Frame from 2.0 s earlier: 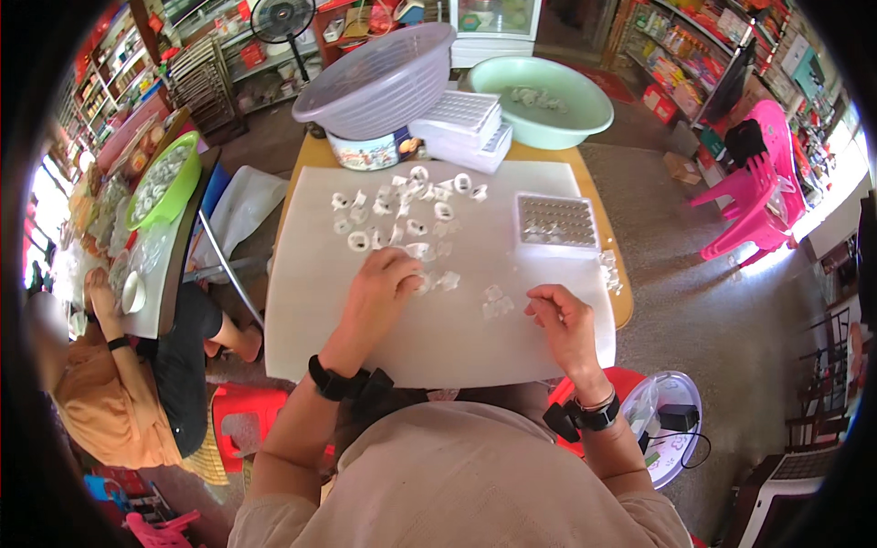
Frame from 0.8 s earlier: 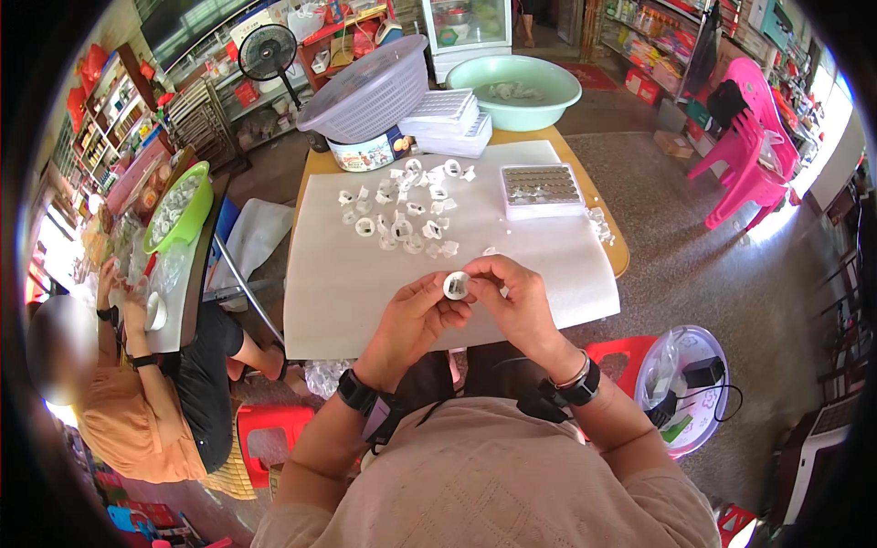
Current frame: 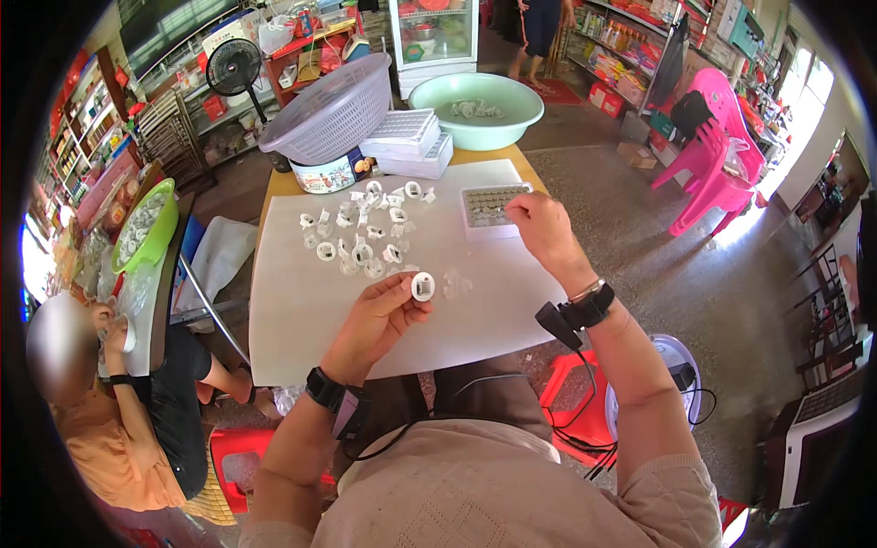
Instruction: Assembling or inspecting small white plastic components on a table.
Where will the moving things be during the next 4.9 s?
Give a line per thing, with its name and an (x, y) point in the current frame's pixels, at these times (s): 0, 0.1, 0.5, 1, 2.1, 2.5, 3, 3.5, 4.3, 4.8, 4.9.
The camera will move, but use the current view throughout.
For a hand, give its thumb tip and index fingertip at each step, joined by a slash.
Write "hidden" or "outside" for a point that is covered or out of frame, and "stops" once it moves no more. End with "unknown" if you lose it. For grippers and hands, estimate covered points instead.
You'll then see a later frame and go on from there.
left hand: (403, 279)/(422, 276) (409, 276)/(427, 273) (411, 272)/(428, 270) (412, 277)/(431, 272) (416, 285)/(433, 281) (415, 286)/(432, 281) (415, 284)/(433, 279) (414, 279)/(433, 275) (416, 281)/(434, 276) (421, 287)/(440, 283) (425, 289)/(442, 285)
right hand: (515, 209)/(514, 210) (508, 211)/(508, 214) (497, 218)/(499, 221) (455, 269)/(454, 263) (528, 205)/(527, 205) (520, 218)/(519, 216) (511, 217)/(510, 217) (447, 291)/(447, 284) stops

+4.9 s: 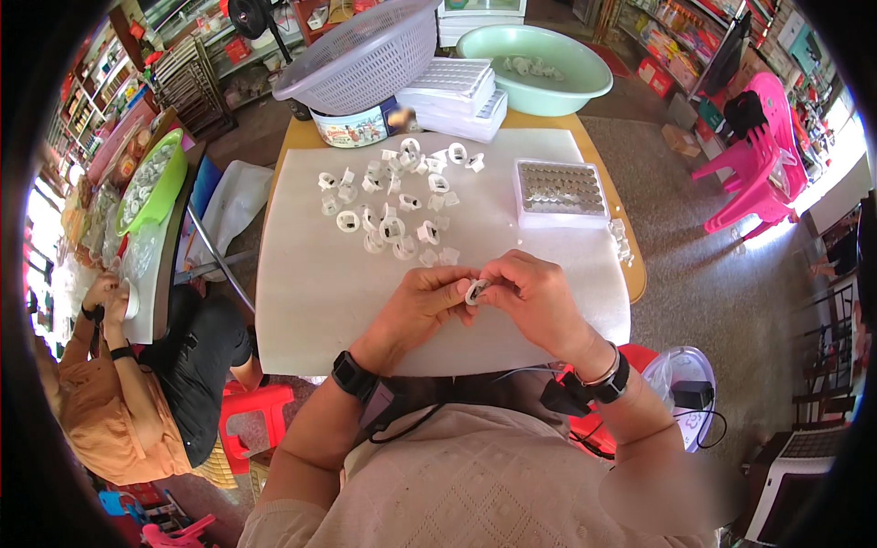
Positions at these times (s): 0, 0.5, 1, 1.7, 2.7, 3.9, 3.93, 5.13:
round white plastic housing: (474, 292) (471, 284) (469, 282) (471, 282) (459, 253) (468, 264) (469, 263) (476, 279)
small translucent plastic cover: hidden hidden hidden hidden (508, 281) (510, 299) (512, 299) (480, 280)
left hand: (464, 281)/(484, 274) (456, 272)/(476, 273) (457, 268)/(475, 267) (456, 267)/(477, 267) (438, 256)/(461, 246) (451, 270)/(472, 250) (450, 271)/(471, 250) (458, 279)/(482, 268)
right hand: (488, 290)/(489, 280) (481, 293)/(478, 266) (478, 287)/(477, 265) (479, 293)/(475, 266) (518, 287)/(516, 272) (537, 304)/(534, 299) (536, 305)/(535, 300) (493, 290)/(494, 270)

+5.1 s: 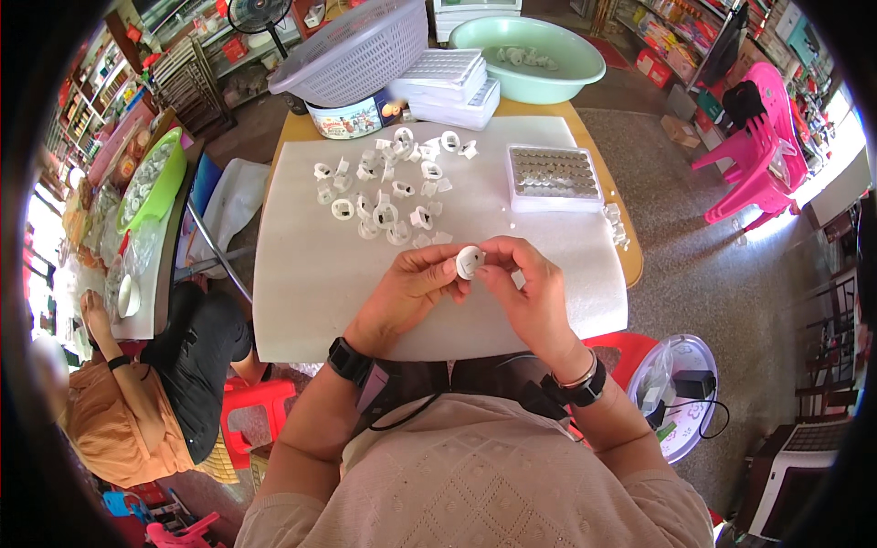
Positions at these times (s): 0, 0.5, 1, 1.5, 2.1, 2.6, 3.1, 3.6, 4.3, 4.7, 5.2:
round white plastic housing: (469, 262) (477, 261) (488, 259) (505, 245) hidden hidden hidden hidden hidden hidden hidden
small translucent plastic cover: (473, 263) (478, 260) (489, 258) (507, 244) hidden hidden hidden hidden hidden hidden hidden
left hand: (451, 263)/(475, 251) (463, 267)/(474, 249) (478, 267)/(482, 252) (492, 251)/(498, 239) (505, 121)/(506, 118) (405, 266)/(415, 261) (406, 268)/(414, 263) (421, 273)/(427, 269) (414, 285)/(421, 282) (396, 217)/(398, 211) (422, 220)/(426, 201)
right hand: (486, 273)/(487, 253) (489, 269)/(494, 250) (500, 270)/(504, 257) (516, 254)/(520, 242) (542, 254)/(540, 255) (545, 241)/(540, 244) (548, 240)/(544, 242) (563, 236)/(556, 238) (560, 238)/(556, 241) (559, 239)/(554, 242) (552, 253)/(549, 252)

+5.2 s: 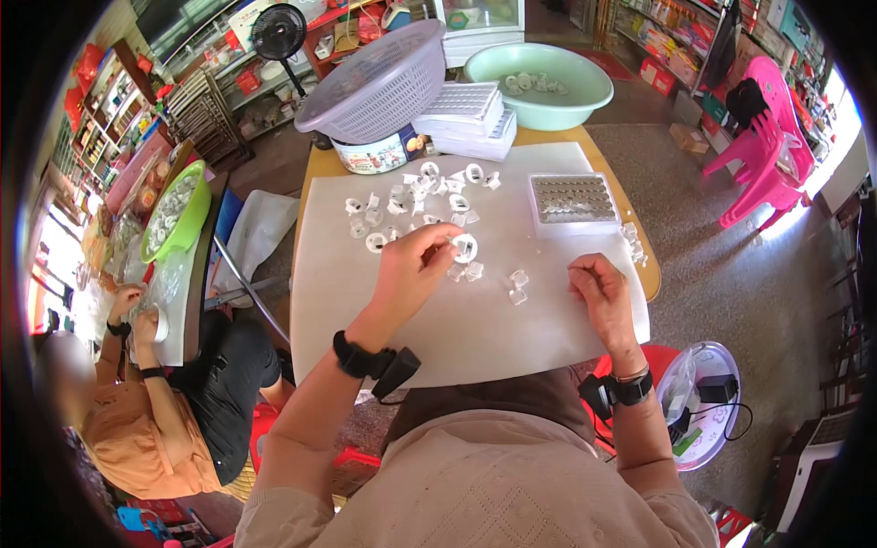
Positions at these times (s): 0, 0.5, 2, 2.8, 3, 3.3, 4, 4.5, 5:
round white plastic housing: (463, 248) (497, 275) (466, 261) (494, 296) (498, 298) (501, 298) (506, 306) (505, 302) (504, 294)
tiny silver button battery: hidden hidden (548, 262) (510, 294) (504, 300) (507, 299) hidden hidden hidden
left hand: (450, 250)/(453, 233) (477, 274)/(488, 251) (451, 256)/(471, 246) (477, 286)/(497, 279) (481, 288)/(503, 281) (489, 296)/(510, 283) (494, 300)/(515, 294) (492, 296)/(511, 287) (490, 291)/(512, 282)
right hand: (573, 273)/(570, 273) (513, 270)/(511, 266) (561, 271)/(556, 262) (524, 296)/(525, 286) (514, 303)/(515, 293) (514, 303)/(517, 292) (513, 304)/(518, 298) (588, 221)/(586, 217) (568, 233)/(570, 231)

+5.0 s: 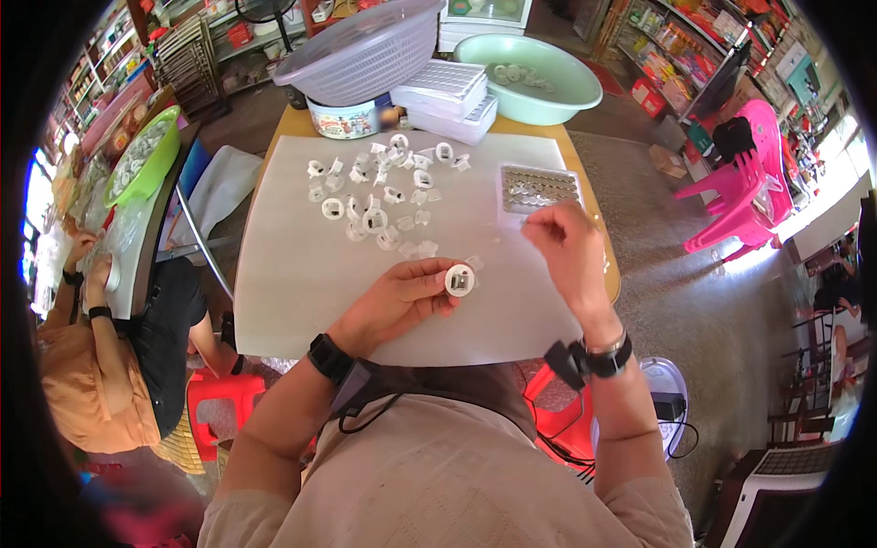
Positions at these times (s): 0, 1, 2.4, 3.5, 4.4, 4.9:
small translucent plastic cover: hidden hidden hidden (478, 271) (499, 283) (499, 284)
left hand: (446, 274)/(469, 269) (456, 280)/(475, 277) (450, 279)/(469, 275) (440, 269)/(461, 255) stops
right hand: (535, 228)/(537, 226) (477, 291)/(471, 273) (471, 295)/(475, 268) (491, 271)/(490, 264) (527, 293)/(522, 284) (501, 295)/(510, 286)

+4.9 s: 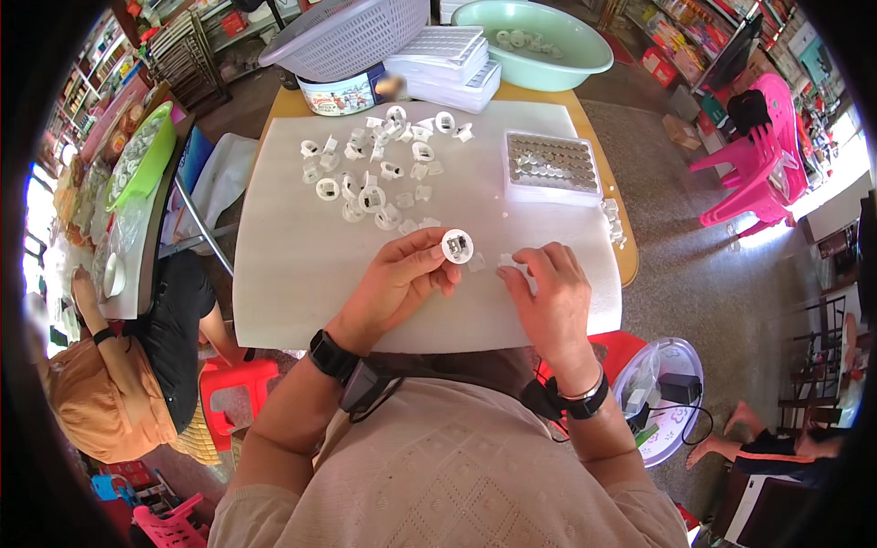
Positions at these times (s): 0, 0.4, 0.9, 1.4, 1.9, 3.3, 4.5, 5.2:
round white plastic housing: (458, 247) (461, 249) (468, 263) (470, 265) (474, 261) hidden hidden hidden
round white plastic housing: (388, 218) (388, 218) (388, 218) (388, 218) (388, 218) hidden (402, 213) (452, 232)
small translucent plastic cover: (508, 262) (494, 263) (472, 264) (472, 265) (476, 261) hidden hidden hidden
left hand: (438, 247)/(459, 235) (442, 250)/(465, 238) (452, 263)/(475, 251) (456, 266)/(476, 253) (461, 264)/(475, 247) (503, 74)/(494, 64) (395, 214)/(399, 193) (434, 232)/(459, 218)
right hand: (511, 274)/(519, 264) (528, 279)/(527, 275) (490, 276)/(490, 265) (490, 279)/(491, 266) (485, 270)/(490, 256) (529, 252)/(527, 248) stops

